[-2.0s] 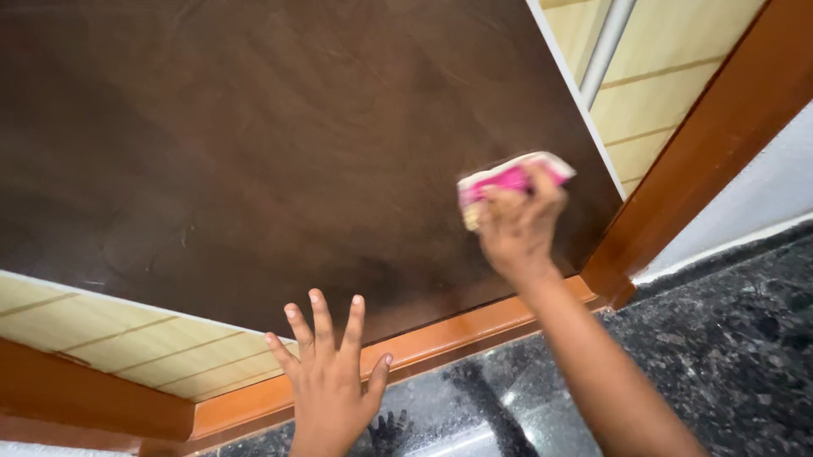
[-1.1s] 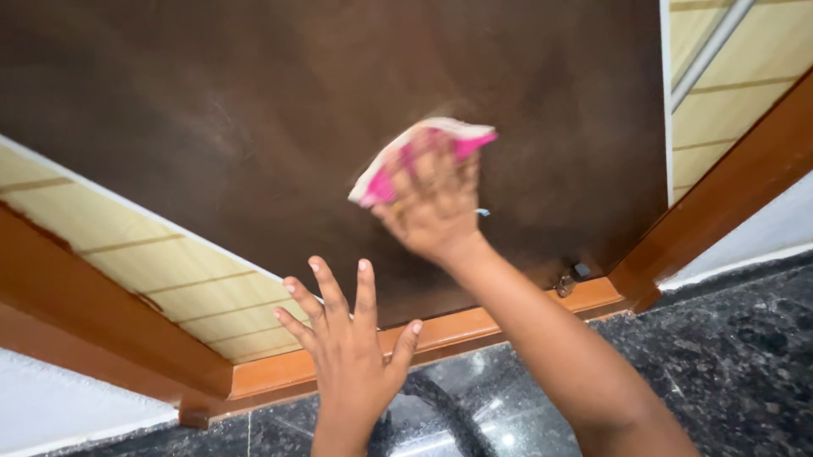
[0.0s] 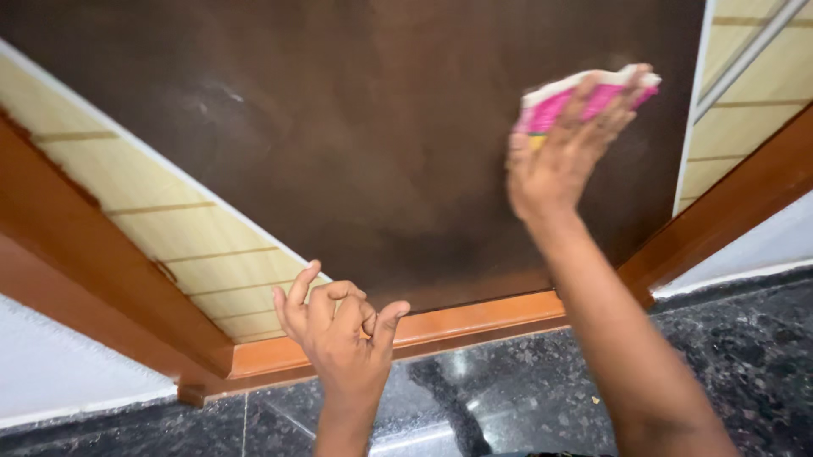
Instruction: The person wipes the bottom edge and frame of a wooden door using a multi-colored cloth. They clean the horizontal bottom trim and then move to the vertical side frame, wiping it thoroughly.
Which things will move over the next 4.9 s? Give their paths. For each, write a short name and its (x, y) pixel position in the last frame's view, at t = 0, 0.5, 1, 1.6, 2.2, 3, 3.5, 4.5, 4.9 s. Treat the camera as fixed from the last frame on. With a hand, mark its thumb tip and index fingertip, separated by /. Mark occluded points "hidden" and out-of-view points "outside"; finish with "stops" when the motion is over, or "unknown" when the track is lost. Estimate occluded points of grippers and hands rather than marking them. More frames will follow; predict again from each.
multi-colored cloth: (581, 108) (411, 228) (502, 116) (360, 242) (273, 176) (200, 104) (230, 235) (264, 273) (184, 223)
left hand: (410, 301)/(372, 328) (372, 310)/(333, 344) (311, 310)/(281, 284) (247, 316)/(121, 290) (200, 329)/(55, 313) (130, 351)/(11, 343) (106, 354)/outside outside outside/(2, 336)
right hand: (518, 134)/(593, 86) (389, 259)/(386, 226) (460, 143)/(527, 83) (349, 268)/(330, 242) (256, 221)/(236, 165) (181, 171)/(160, 83) (225, 276)/(184, 238) (260, 301)/(229, 279) (181, 275)/(147, 229)

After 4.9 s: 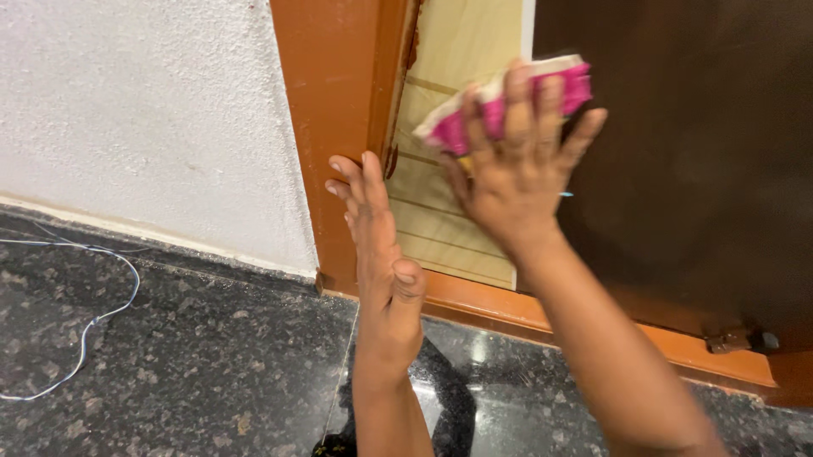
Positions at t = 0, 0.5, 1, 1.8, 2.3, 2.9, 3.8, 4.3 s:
multi-colored cloth: (504, 112) (469, 227) (632, 162) (810, 199) (699, 263) (806, 97) outside (719, 259)
left hand: (403, 269)/(361, 156) (421, 276)/(386, 158) (651, 305)/(576, 177) (718, 309)/(649, 193) (711, 315)/(650, 202) (708, 315)/(639, 200) (749, 351)/(699, 246) (736, 379)/(710, 291)
right hand: (452, 163)/(477, 101) (451, 247)/(447, 220) (554, 190)/(607, 145) (695, 211)/(794, 172) (632, 268)/(681, 244) (692, 130)/(774, 54) (756, 261)/outside (667, 266)/(705, 242)

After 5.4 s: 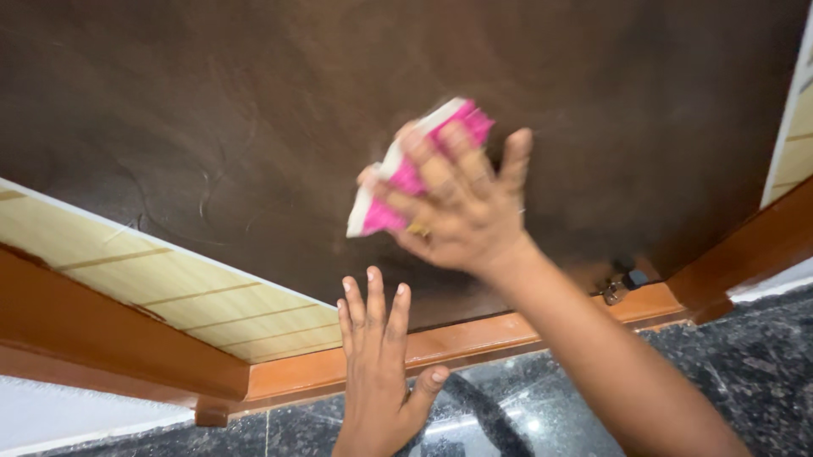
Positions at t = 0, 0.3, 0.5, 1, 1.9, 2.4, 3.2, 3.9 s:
multi-colored cloth: (419, 169) (669, 108) (700, 148) (422, 254) (527, 218) outside (636, 223) (705, 292)
left hand: (447, 366)/(400, 284) (451, 358)/(411, 284) (451, 356)/(414, 285) (454, 360)/(408, 283) (473, 369)/(447, 295) (488, 392)/(474, 319) (499, 421)/(496, 352) (513, 393)/(500, 345)
right hand: (393, 222)/(371, 176) (587, 150)/(659, 78) (640, 177)/(718, 118) (400, 290)/(391, 265) (480, 246)/(498, 206) (732, 154)/outside (576, 241)/(649, 205) (704, 291)/(721, 291)

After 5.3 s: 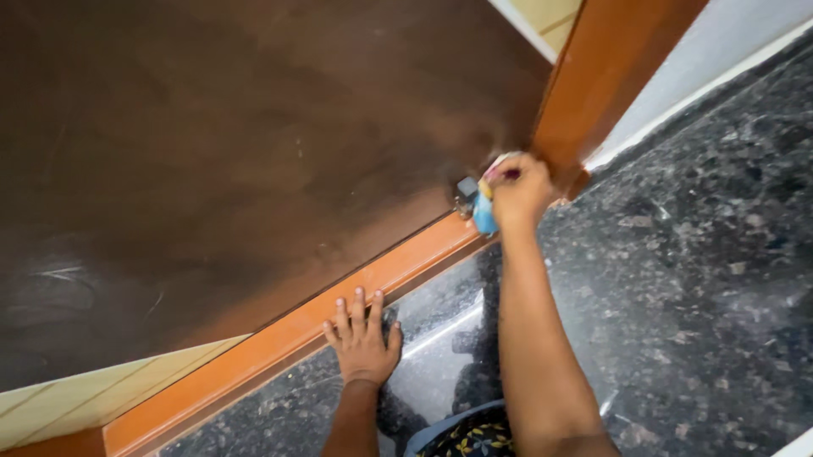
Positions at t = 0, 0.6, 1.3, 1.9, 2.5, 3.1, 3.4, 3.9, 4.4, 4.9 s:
multi-colored cloth: (497, 190) (441, 152) (430, 208) (388, 194) (390, 206) (394, 201) (416, 180) (414, 212) (412, 235) (414, 234)
left hand: (397, 327)/(378, 293) (398, 327)/(381, 292) (399, 324)/(381, 291) (396, 327)/(380, 293) (390, 326)/(376, 288) (391, 324)/(374, 288) (390, 325)/(373, 288) (390, 327)/(373, 290) (381, 330)/(361, 295) (357, 356)/(297, 347)
right hand: (491, 176)/(498, 172) (412, 198)/(429, 143) (400, 222)/(442, 187) (360, 205)/(377, 194) (367, 215)/(384, 196) (395, 216)/(400, 182) (415, 199)/(412, 162) (418, 225)/(405, 224) (407, 242)/(402, 244) (410, 242)/(404, 243)

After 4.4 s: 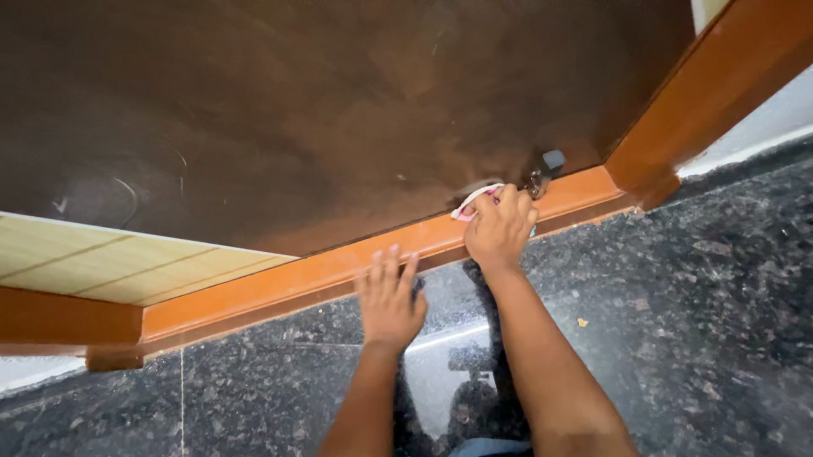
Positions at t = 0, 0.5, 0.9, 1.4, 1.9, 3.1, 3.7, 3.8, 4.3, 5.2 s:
multi-colored cloth: (484, 206) (485, 206) (481, 210) (465, 215) (395, 239) (418, 190) (438, 194) (510, 174) (368, 195) (463, 224)
left hand: (422, 291)/(413, 251) (389, 310)/(336, 283) (385, 310)/(333, 285) (391, 307)/(339, 283) (389, 309)/(338, 282) (394, 306)/(340, 284) (395, 308)/(341, 286) (394, 309)/(341, 286) (392, 310)/(338, 285) (386, 309)/(338, 281)
right hand: (476, 212)/(472, 212) (478, 214)/(473, 212) (482, 223)/(468, 211) (456, 233)/(452, 219) (399, 259)/(389, 247) (414, 221)/(415, 181) (443, 211)/(453, 176) (494, 185)/(525, 142) (358, 259)/(342, 209) (440, 240)/(440, 223)

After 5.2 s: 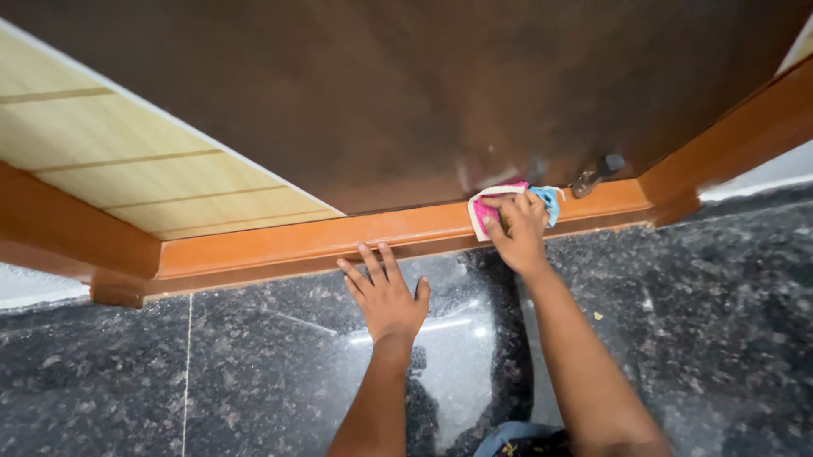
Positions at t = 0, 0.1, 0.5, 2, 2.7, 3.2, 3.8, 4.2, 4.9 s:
multi-colored cloth: (511, 209) (512, 210) (463, 219) (405, 197) (337, 204) (246, 189) (180, 101) (124, 234) (320, 246)
left hand: (422, 278)/(380, 243) (418, 282)/(383, 243) (303, 240)/(304, 228) (139, 276)/(168, 251) (137, 284)/(157, 258) (135, 302)/(127, 281) (112, 327)/(112, 288) (71, 358)/(77, 317) (164, 314)/(132, 308)
right hand: (485, 221)/(487, 204) (487, 223)/(488, 204) (429, 231)/(442, 206) (393, 215)/(397, 177) (337, 220)/(315, 216) (256, 204)/(213, 191) (183, 147)/(151, 102) (152, 260)/(106, 236) (322, 272)/(303, 236)

